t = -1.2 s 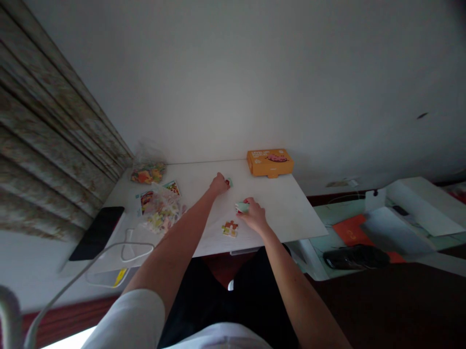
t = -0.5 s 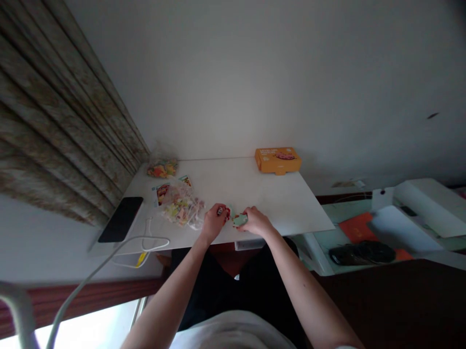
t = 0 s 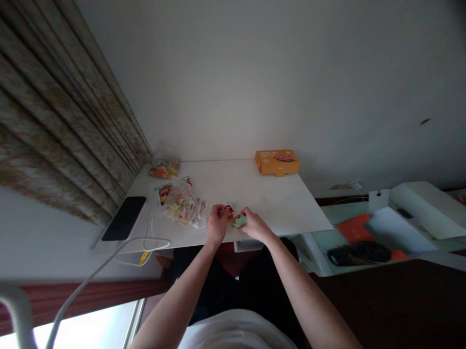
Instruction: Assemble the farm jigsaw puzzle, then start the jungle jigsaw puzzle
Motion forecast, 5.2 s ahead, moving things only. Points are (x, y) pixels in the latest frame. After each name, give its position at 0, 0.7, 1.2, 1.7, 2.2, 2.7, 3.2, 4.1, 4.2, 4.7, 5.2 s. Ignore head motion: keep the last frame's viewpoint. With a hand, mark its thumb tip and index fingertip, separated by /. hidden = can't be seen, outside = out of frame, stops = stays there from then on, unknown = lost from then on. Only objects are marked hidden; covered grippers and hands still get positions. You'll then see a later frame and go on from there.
clear plastic bag of farm puzzle pieces: (183, 206) (183, 206) (181, 203) (178, 204) (186, 206) (201, 212) (208, 209) (215, 207) (200, 192) (145, 171) (152, 175)
green-backed puzzle pieces: (241, 221) (236, 211) (209, 212) hidden hidden hidden hidden hidden hidden hidden hidden
left hand: (227, 209)/(225, 209) (227, 212)/(227, 211) (200, 217)/(200, 215) (190, 215)/(193, 216) (182, 199)/(184, 203) (190, 208)/(191, 212) (200, 207)/(202, 199) (213, 194)/(213, 197) (189, 177)/(190, 181) (141, 158)/(141, 160) (162, 163)/(153, 158)
right hand: (239, 229)/(240, 217) (232, 213)/(232, 210) (201, 208)/(202, 208) (179, 209)/(181, 207) (211, 202)/(217, 197) (213, 202)/(214, 207) (217, 192)/(218, 199) (238, 189)/(227, 191) (241, 194)/(238, 197) (236, 199)/(236, 203) (234, 200)/(235, 204)

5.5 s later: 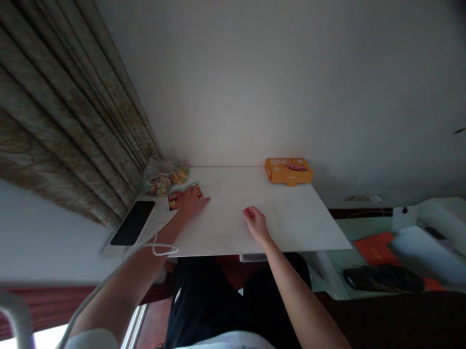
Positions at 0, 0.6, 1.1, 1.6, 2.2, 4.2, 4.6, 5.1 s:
clear plastic bag for jungle puzzle pieces: (178, 172) (178, 172) (178, 172) (178, 172) (178, 172) hidden (241, 189) (235, 210)
colorful puzzle picture card: (183, 196) (211, 189) (246, 200) (251, 198) (185, 204) stops
left hand: (207, 197)/(197, 187) (215, 197)/(218, 195) (231, 205)/(226, 191) (239, 200)/(234, 198) (178, 206)/(168, 195) (191, 211)/(191, 204) (192, 210)/(190, 203) (211, 227)/(217, 226)
right hand: (243, 210)/(244, 215) (244, 210)/(246, 205) (250, 208)/(247, 205) (260, 207)/(260, 201) (249, 211)/(249, 208) unknown

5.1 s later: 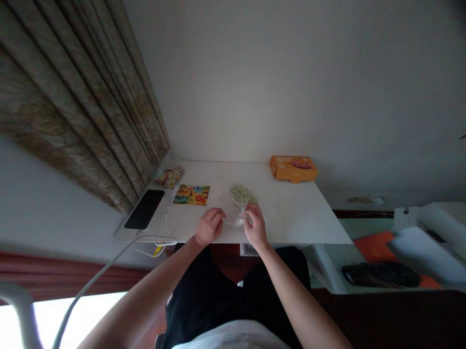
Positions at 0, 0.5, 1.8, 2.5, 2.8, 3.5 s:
clear plastic bag for jungle puzzle pieces: (240, 204) (240, 205) (263, 209) (246, 212) (245, 207) (241, 207)
pile of jungle puzzle pieces: hidden hidden (261, 213) (252, 213) (252, 208) (242, 209)
left hand: (217, 217)/(223, 216) (231, 227)/(239, 215) (248, 176)/(258, 178) (229, 207)/(231, 202) (237, 223)/(237, 204) (236, 222)/(232, 197)
right hand: (244, 214)/(241, 216) (250, 218)/(250, 209) (270, 209)/(267, 208) unknown

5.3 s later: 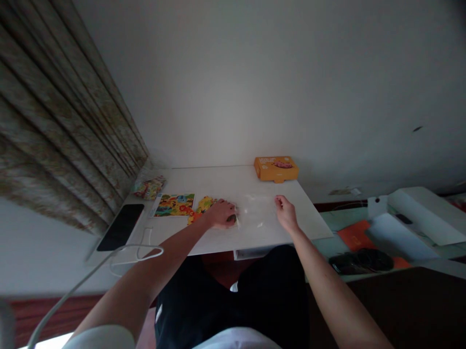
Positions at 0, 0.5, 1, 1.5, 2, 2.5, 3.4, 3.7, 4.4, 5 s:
clear plastic bag for jungle puzzle pieces: (257, 211) (281, 201) (252, 194) (217, 187) (206, 169) (199, 168) (151, 174) (147, 168) (144, 164) (144, 164)
pile of jungle puzzle pieces: (211, 210) (213, 217) (213, 217) (213, 217) (213, 217) (213, 217) (213, 217) (213, 217) (218, 210) (233, 206)
left hand: (233, 221)/(238, 215) (239, 209)/(240, 200) (238, 194)/(236, 185) (200, 186)/(198, 187) (148, 170)/(136, 162) (139, 166)/(143, 169) (125, 172)/(129, 174) (148, 177)/(146, 167) (187, 211)/(184, 202) (201, 220)/(205, 214)
right hand: (275, 198)/(273, 200) (307, 198)/(306, 200) (242, 216)/(244, 218) (220, 192)/(222, 187) (211, 170)/(211, 167) (204, 167)/(203, 167) (164, 175)/(168, 162) (195, 183)/(193, 180) (211, 216)/(212, 205) (229, 211)/(229, 202)

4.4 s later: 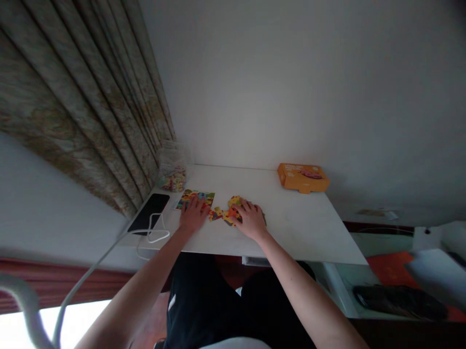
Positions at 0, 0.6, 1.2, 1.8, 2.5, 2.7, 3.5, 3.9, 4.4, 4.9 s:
pile of jungle puzzle pieces: (237, 211) (253, 210) (255, 210) (256, 213) (257, 210) (256, 208) (245, 205) (246, 202) stops
left hand: (207, 208)/(206, 198) (221, 219)/(225, 214) (232, 203)/(233, 198) (245, 220)/(247, 213) (264, 219)/(264, 207) (256, 210)/(256, 201) (244, 218)/(245, 206) (240, 211)/(240, 202) (253, 213)/(251, 199) (246, 200)/(245, 192)
right hand: (231, 216)/(232, 206) (250, 215)/(250, 205) (252, 214)/(254, 204) (259, 212)/(260, 211) (275, 207)/(272, 204) (272, 208)/(272, 205) (251, 197)/(252, 190) (266, 209)/(268, 202) (268, 212)/(269, 205) (267, 213)/(268, 206)

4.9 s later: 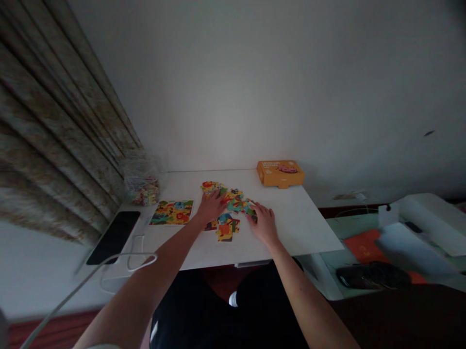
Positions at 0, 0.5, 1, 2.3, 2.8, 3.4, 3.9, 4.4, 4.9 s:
pile of jungle puzzle pieces: (229, 206) (227, 207) (225, 201) (228, 193) stops
green and blue puzzle piece: hidden hidden hidden hidden hidden (229, 210) (214, 220) (214, 224) (212, 232)
orange and yellow puzzle pieces: (226, 230) (226, 230) (226, 230) (226, 230) (226, 230) (226, 230) (226, 230) (234, 224) (246, 212)
left hand: (226, 204)/(226, 195) (227, 220)/(226, 207) (224, 219)/(228, 210) (234, 203)/(236, 194) (234, 191)/(235, 188) (222, 211)/(229, 209) (208, 225)/(217, 220) (206, 226)/(213, 226) (205, 237)/(211, 238)
right hand: (249, 214)/(249, 207) (241, 216)/(241, 203) (239, 191)/(240, 188) (245, 202)/(244, 196) (241, 201)/(245, 195) (244, 201)/(246, 195) (236, 213)/(238, 208) (232, 229)/(231, 220) (244, 215)/(243, 209)

